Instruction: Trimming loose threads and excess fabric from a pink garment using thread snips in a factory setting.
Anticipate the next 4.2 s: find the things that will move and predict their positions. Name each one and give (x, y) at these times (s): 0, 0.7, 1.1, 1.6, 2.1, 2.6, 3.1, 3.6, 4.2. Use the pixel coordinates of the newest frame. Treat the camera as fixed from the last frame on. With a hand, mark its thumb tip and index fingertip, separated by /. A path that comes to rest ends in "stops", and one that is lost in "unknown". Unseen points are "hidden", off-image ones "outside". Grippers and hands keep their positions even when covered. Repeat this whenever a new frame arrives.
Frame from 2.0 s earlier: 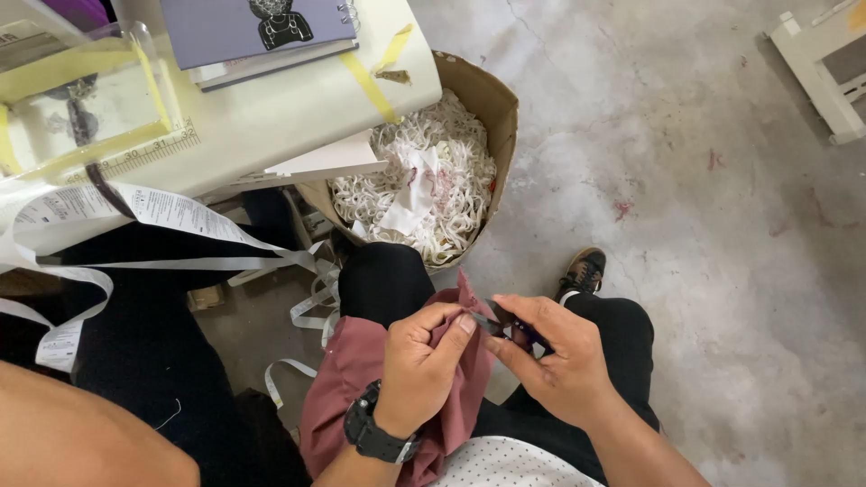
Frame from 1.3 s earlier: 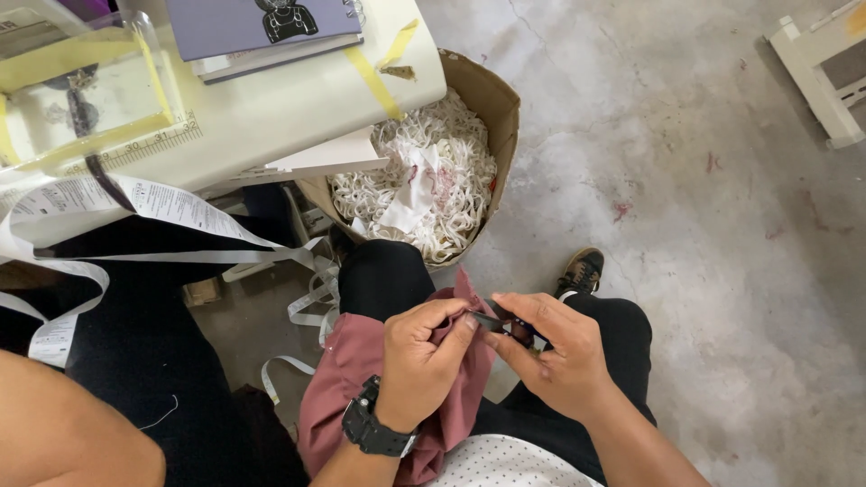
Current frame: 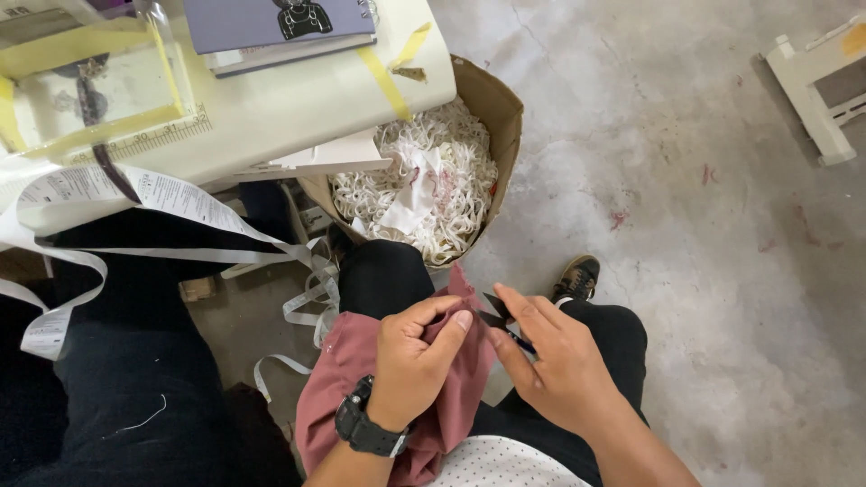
black thread snips: (510, 325) (508, 322) (511, 324) (512, 325) (507, 323) (526, 314) (514, 321) (515, 313) (558, 299)
left hand: (463, 316)/(472, 307) (464, 317)/(475, 308) (460, 315)/(471, 317) (463, 318)/(476, 320) (463, 318)/(475, 329) (459, 315)/(469, 318) (477, 325)/(484, 320) (477, 322)/(485, 323) (464, 316)/(473, 317)
right hand: (492, 334)/(498, 286) (493, 328)/(500, 287) (491, 332)/(492, 292) (492, 333)/(493, 293) (485, 334)/(485, 304) (500, 324)/(506, 298) (489, 311)/(492, 320) (498, 297)/(497, 299) (531, 284)/(532, 293)

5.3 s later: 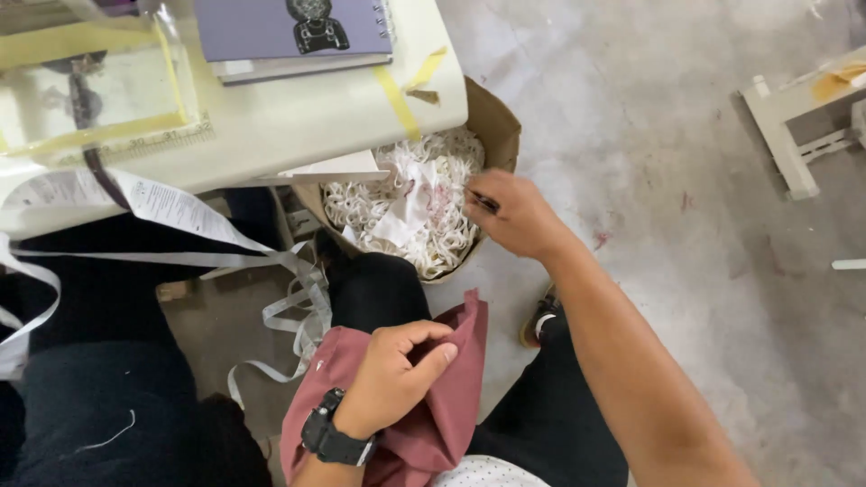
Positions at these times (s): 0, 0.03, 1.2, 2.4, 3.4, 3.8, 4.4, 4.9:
pink garment: (392, 406) (394, 408) (386, 424) (427, 400) (421, 406) stops
black thread snips: (484, 203) (478, 195) (484, 293) (540, 323) (491, 352) stops
left hand: (451, 346)/(459, 342) (451, 350)/(460, 343) (439, 345)/(446, 354) (413, 325)/(432, 342) (435, 337)/(443, 330) (437, 339)/(446, 331) (441, 338)/(450, 333) (445, 339)/(454, 333)
right hand: (467, 203)/(479, 211) (461, 198)/(468, 200) (459, 304)/(431, 293) (505, 318)/(499, 324) (478, 361)/(484, 322) stops

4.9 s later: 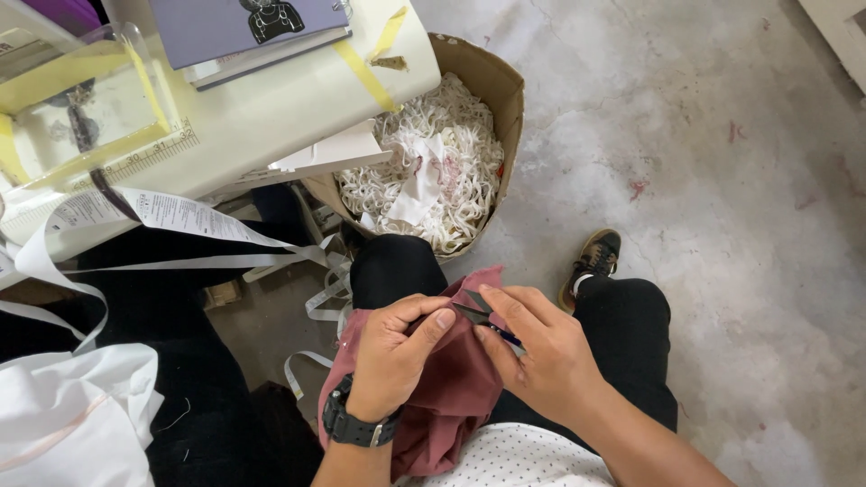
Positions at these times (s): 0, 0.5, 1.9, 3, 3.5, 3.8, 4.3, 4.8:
pink garment: (433, 380) (435, 380) (459, 322) (444, 368) (414, 373) stops
black thread snips: (491, 321) (492, 321) (501, 317) (544, 307) (531, 316) stops
left hand: (450, 313)/(459, 306) (447, 308)/(457, 303) (440, 320)/(445, 323) (447, 312)/(450, 332) (487, 310)/(495, 304) stops
right hand: (481, 327)/(483, 290) (483, 330)/(486, 296) (476, 325)/(458, 315) (502, 312)/(506, 318) (522, 331)/(518, 284) (520, 324)/(525, 284) (521, 326)/(524, 283) (512, 332)/(517, 286)

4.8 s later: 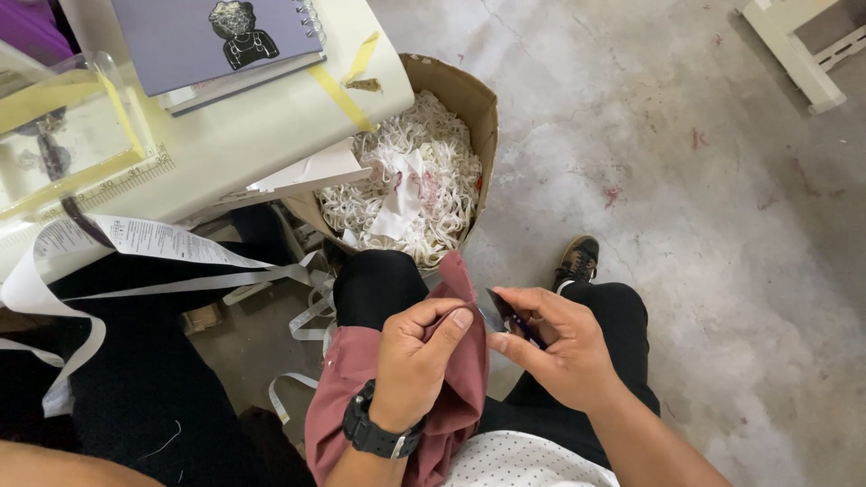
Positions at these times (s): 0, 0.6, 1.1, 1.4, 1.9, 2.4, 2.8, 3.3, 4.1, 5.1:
left hand: (465, 313)/(474, 311) (458, 311)/(465, 305) (459, 313)/(467, 305) (459, 313)/(467, 308) (458, 314)/(467, 310) (459, 313)/(469, 312) (458, 312)/(465, 309) (457, 313)/(466, 308) (465, 317)/(468, 327) (464, 318)/(471, 316)
right hand: (491, 340)/(493, 294) (494, 335)/(495, 293) (490, 331)/(492, 290) (489, 330)/(490, 291) (487, 334)/(489, 296) (488, 336)/(490, 295) (489, 333)/(491, 295) (488, 331)/(488, 293) (480, 328)/(484, 292) (470, 320)/(478, 304)

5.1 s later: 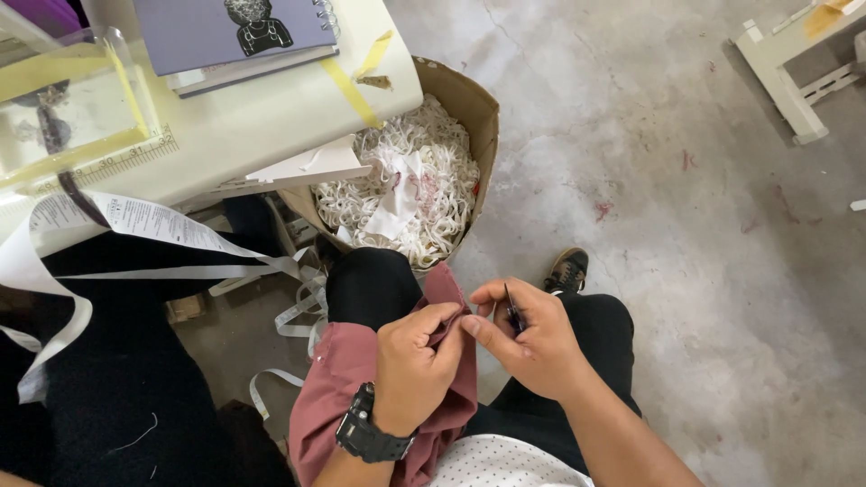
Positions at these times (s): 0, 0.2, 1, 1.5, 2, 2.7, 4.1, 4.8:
black thread snips: (514, 313) (515, 312) (515, 322) (527, 281) (500, 321) (506, 320) (503, 320) (499, 324)
right hand: (467, 320)/(474, 305) (469, 320)/(476, 302) (475, 317)/(477, 316) (498, 293)/(514, 256) (486, 330)/(491, 292) (486, 329)/(489, 294) (483, 326)/(489, 295) (478, 333)/(485, 304)

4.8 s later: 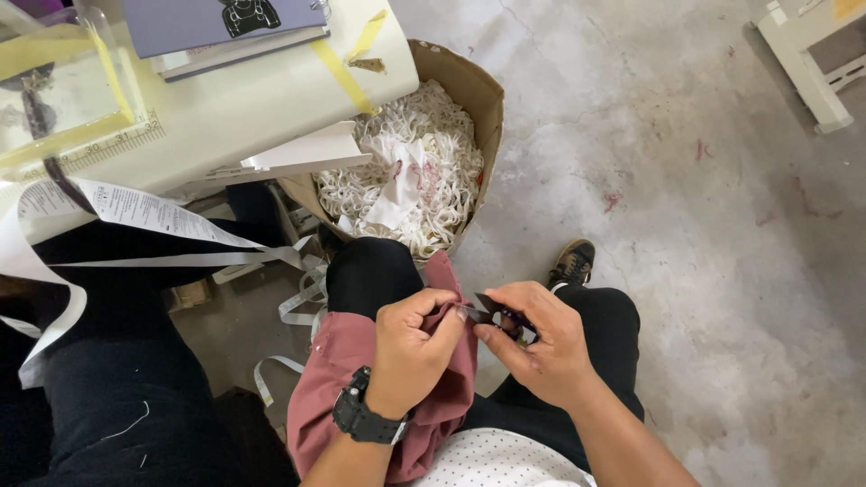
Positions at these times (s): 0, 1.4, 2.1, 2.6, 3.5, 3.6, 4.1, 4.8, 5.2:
black thread snips: (501, 318) (504, 312) (522, 289) (531, 264) (517, 186) (489, 181) (448, 147) (465, 291) (494, 290)
left hand: (457, 309)/(463, 318) (465, 310)/(470, 313) (465, 318)/(465, 318) (468, 317)/(451, 331) (420, 306)/(412, 312) (418, 309)/(412, 307) (397, 309)/(396, 305) (403, 319)/(416, 319) (394, 299)/(398, 313)
right hand: (479, 327)/(486, 297) (473, 304)/(479, 314) (505, 279)/(513, 290) (500, 259)/(510, 265) (503, 190)/(510, 197) (477, 192)/(483, 200) (437, 152)/(442, 140) (437, 318)/(435, 313) (455, 307)/(463, 313)

